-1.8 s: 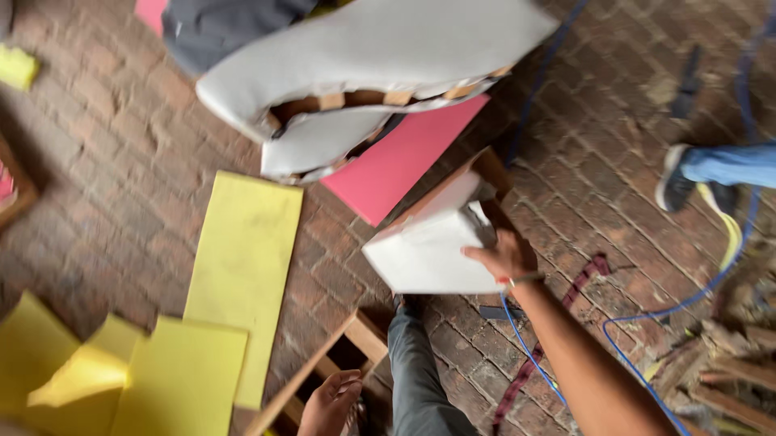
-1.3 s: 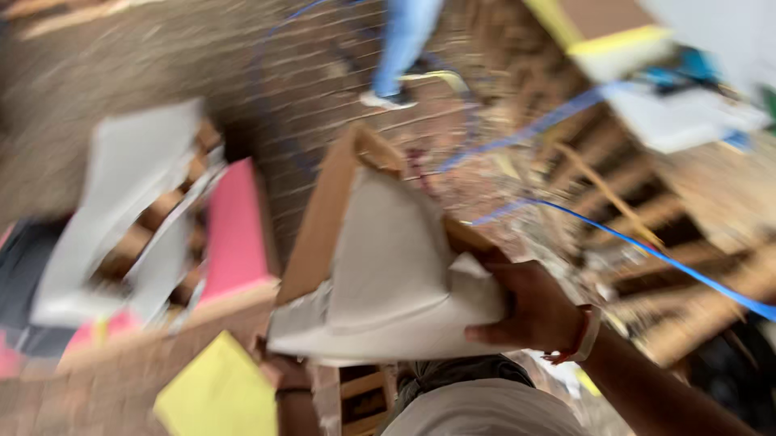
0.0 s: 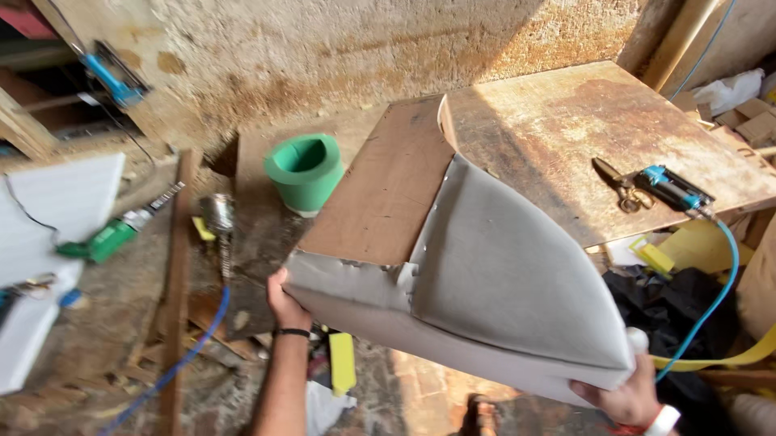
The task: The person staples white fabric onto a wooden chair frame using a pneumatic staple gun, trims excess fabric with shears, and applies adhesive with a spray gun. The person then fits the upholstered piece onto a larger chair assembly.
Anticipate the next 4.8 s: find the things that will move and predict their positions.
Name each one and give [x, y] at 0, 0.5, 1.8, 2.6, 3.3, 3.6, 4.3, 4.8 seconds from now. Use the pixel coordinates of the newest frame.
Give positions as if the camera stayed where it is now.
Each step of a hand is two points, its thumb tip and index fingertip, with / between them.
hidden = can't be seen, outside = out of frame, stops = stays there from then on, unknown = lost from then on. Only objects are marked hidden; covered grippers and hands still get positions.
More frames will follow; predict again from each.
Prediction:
wooden armrest frame partly covered in white fabric: [443, 248] [427, 215] [435, 224] stops
metal adhesive spray gun: [221, 228] [221, 228] [224, 228] [591, 270] [592, 256] [564, 253] [556, 250] [591, 249]
left hand: [280, 266]/[299, 254] [360, 255]/[351, 249] [237, 262]/[227, 265] [460, 337]/[465, 322] [495, 282]/[501, 293] [500, 282]/[508, 295] stops
right hand: [572, 383]/[581, 339] [518, 266]/[518, 256] [355, 363]/[361, 358] [529, 301]/[560, 284] [567, 302]/[567, 284] [543, 298]/[546, 283] [532, 295]/[537, 282] [564, 292]/[567, 279]

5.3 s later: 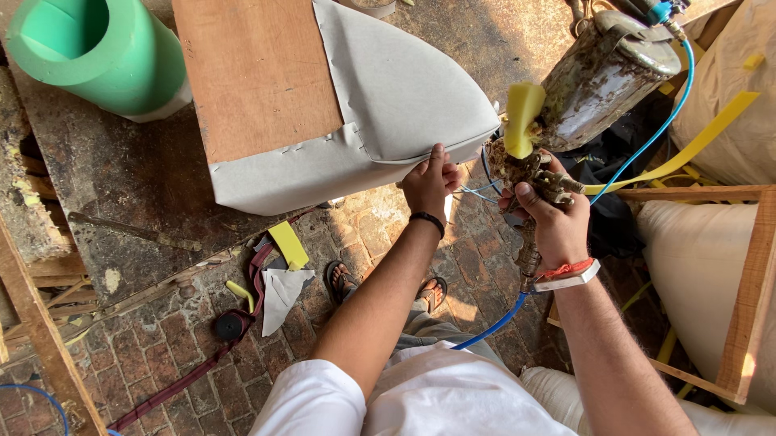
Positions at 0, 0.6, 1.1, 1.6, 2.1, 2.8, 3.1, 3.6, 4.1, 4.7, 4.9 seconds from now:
metal adhesive spray gun: [570, 124] [523, 109] [535, 109] [544, 87] [597, 126] [610, 151] [580, 140] [585, 145] [597, 147] [592, 141] [588, 140]
left hand: [437, 148]/[447, 158] [445, 161]/[452, 172] [448, 162]/[454, 176] [452, 160]/[459, 172] [448, 157]/[451, 160] [401, 174]/[377, 102] [409, 168]/[377, 102] [456, 150]/[436, 101] [488, 136]/[478, 95] [385, 161]/[366, 108] [421, 158]/[407, 94]
right hand: [520, 181]/[531, 150] [488, 174]/[494, 148] [497, 167]/[505, 143] [516, 150]/[524, 125] [552, 183]/[558, 154] [546, 204]/[553, 179] [526, 197]/[531, 176] [528, 200]/[533, 178] [536, 198]/[541, 177] [533, 196]/[540, 173] [527, 200]/[534, 177]

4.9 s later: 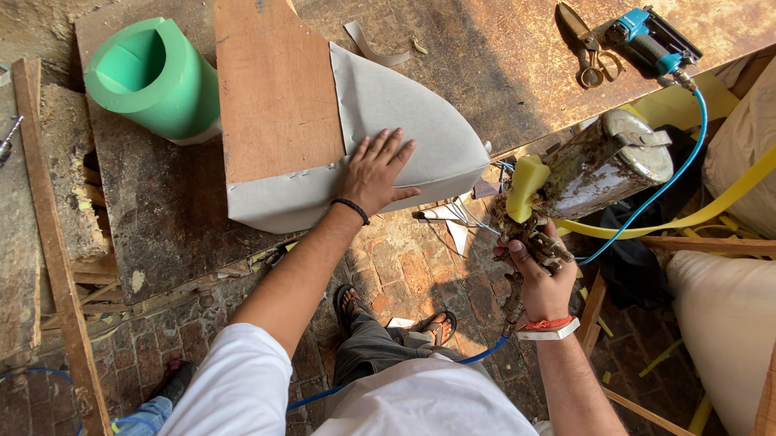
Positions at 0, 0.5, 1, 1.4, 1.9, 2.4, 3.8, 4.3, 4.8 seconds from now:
metal adhesive spray gun: [570, 188] [571, 191] [587, 200] [525, 190] [290, 158] [47, 198] [63, 181] stops
left hand: [421, 194]/[411, 136] [465, 178]/[447, 125] [465, 183]/[464, 136] [323, 187]/[316, 166] [247, 319]/[244, 308] outside [62, 374]/[67, 364] [168, 343]/[191, 329] [359, 269]/[339, 234]
right hand: [515, 241]/[524, 220] [516, 242]/[526, 220] [527, 246]/[536, 224] [479, 241]/[488, 212] [291, 226]/[294, 205] [83, 254]/[80, 228] [132, 212]/[137, 213] [255, 240]/[231, 252] [446, 209]/[463, 186]

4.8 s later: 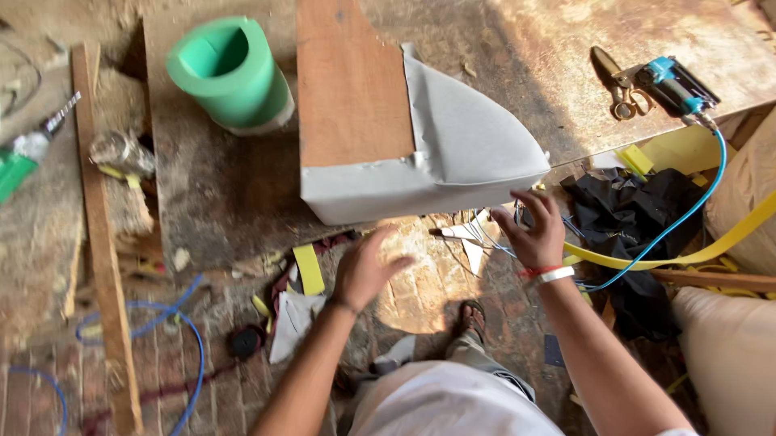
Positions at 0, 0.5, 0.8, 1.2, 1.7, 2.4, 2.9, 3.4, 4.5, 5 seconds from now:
wooden armrest frame partly covered in white fabric: [400, 125] [400, 125] [400, 125] [400, 125] [400, 125] [399, 122] [398, 126] [394, 124] [391, 125] [386, 85]
left hand: [412, 263]/[391, 230] [457, 200]/[445, 154] [462, 203]/[446, 153] [469, 204]/[454, 158] [471, 212]/[451, 153] [468, 206]/[441, 149] [465, 192]/[439, 141] [446, 203]/[414, 143] [446, 207]/[423, 147] [428, 172]/[391, 141]
right hand: [497, 215]/[514, 196] [467, 196]/[478, 144] [469, 198]/[479, 150] [479, 198]/[485, 155] [496, 207]/[499, 154] [490, 191]/[491, 150] [489, 184]/[488, 140] [488, 188]/[493, 143] [487, 201]/[505, 146] [488, 160]/[472, 130]

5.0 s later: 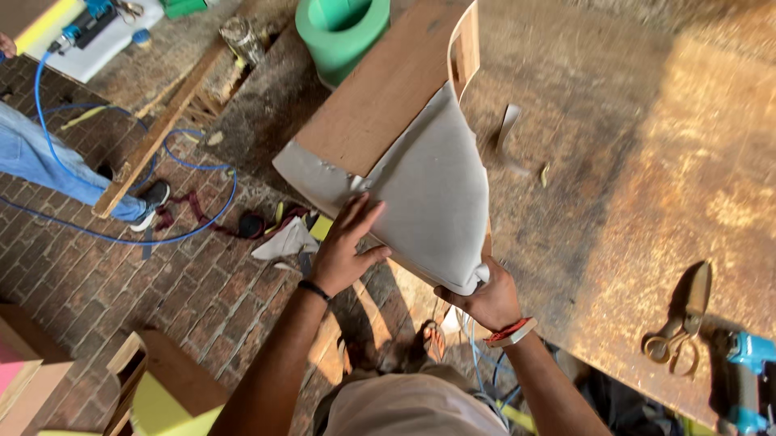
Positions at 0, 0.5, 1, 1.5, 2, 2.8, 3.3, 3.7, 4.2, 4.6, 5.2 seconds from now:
wooden armrest frame partly covered in white fabric: [400, 157] [351, 145] [333, 197] [311, 207] [163, 354] outside outside outside outside outside outside
left hand: [390, 253]/[380, 203] [181, 192]/[182, 141] [166, 221]/[167, 195] [122, 287]/[114, 269] outside outside outside outside outside outside outside
right hand: [435, 291]/[455, 254] [246, 258]/[269, 195] [348, 175]/[368, 160] [315, 199]/[315, 152] [140, 367]/[155, 348] [3, 393]/[17, 378] outside outside outside outside outside

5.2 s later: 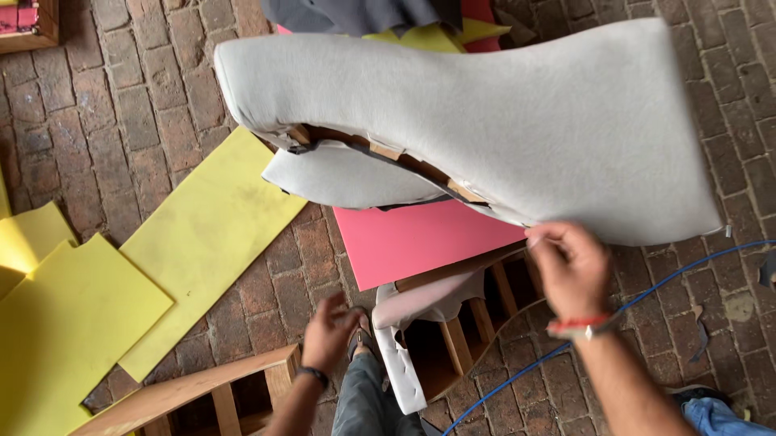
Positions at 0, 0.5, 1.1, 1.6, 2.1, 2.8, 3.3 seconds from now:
fully upholstered white curved armrest: [485, 127] [491, 114] [472, 257] [511, 327] [515, 310] [501, 304] [488, 292]
left hand: [361, 312]/[342, 293] [251, 137]/[238, 125] [300, 265]/[317, 271] [406, 434]/[374, 377] [388, 366]/[368, 352] [398, 360]/[424, 355] [389, 346]/[410, 344]
right hand: [537, 235]/[535, 230] [608, 123]/[668, 91] [693, 256]/[646, 245] [621, 271]/[618, 278] [619, 268]/[622, 277] [418, 311]/[421, 304] [424, 292]/[420, 290]

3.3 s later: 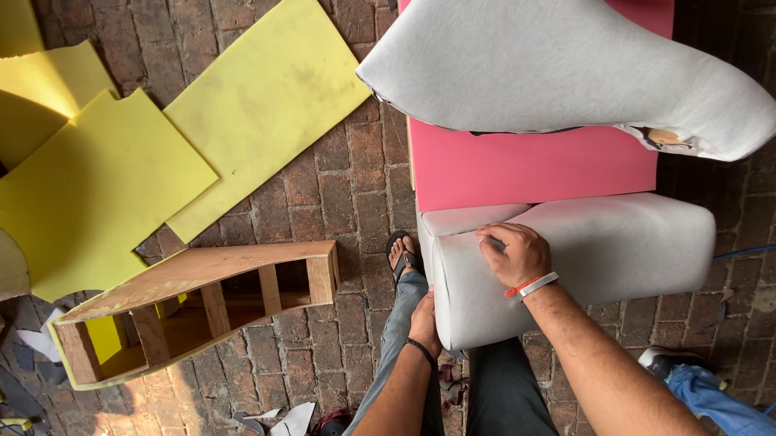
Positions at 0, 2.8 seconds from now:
left hand: [431, 277]/[448, 278] [461, 417]/[463, 377]

